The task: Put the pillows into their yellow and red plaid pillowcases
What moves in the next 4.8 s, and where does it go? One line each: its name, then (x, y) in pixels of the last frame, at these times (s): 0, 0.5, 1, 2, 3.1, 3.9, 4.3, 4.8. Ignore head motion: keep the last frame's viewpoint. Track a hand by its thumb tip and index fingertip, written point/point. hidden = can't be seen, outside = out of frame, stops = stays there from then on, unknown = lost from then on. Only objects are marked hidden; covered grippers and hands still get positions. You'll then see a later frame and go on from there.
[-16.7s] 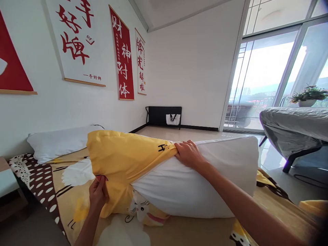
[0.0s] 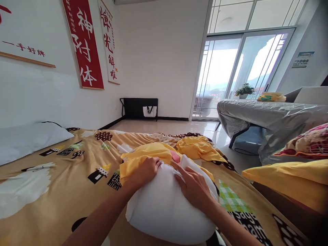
white pillow with navy patch: (167, 198) (166, 198) (165, 196) (171, 189) (184, 186) (200, 187) (212, 186) (212, 182)
yellow cartoon pillowcase: (154, 154) (155, 155) (156, 154) (149, 155) (161, 148) (162, 149) (161, 146) (167, 144)
left hand: (161, 163)/(161, 170) (150, 166)/(155, 164) (148, 171)/(153, 165) (136, 175)/(139, 173) (175, 163)/(174, 162) (184, 161)/(188, 160) (189, 156)/(188, 156) (166, 157)/(171, 156)
right hand: (176, 175)/(170, 168) (167, 178)/(155, 175) (166, 181)/(156, 180) (181, 164)/(172, 159) (192, 164)/(189, 165) (206, 195)/(205, 183) (163, 195)/(158, 188) (167, 188)/(162, 175)

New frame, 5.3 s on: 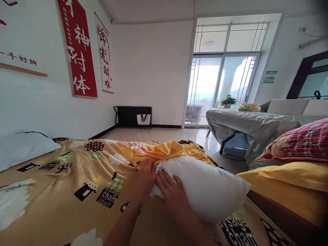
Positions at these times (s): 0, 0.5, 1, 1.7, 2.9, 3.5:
yellow cartoon pillowcase: (159, 151) (160, 155) (158, 157) (159, 154) (149, 158) (157, 162)
left hand: (153, 165)/(156, 167) (160, 177)/(163, 179) (157, 177)/(160, 175) (151, 175)/(152, 168) (150, 180)/(153, 182) (149, 191)/(152, 191)
right hand: (154, 194)/(154, 177) (161, 178)/(158, 174) (165, 201)/(158, 191) (166, 195)/(158, 182) unknown

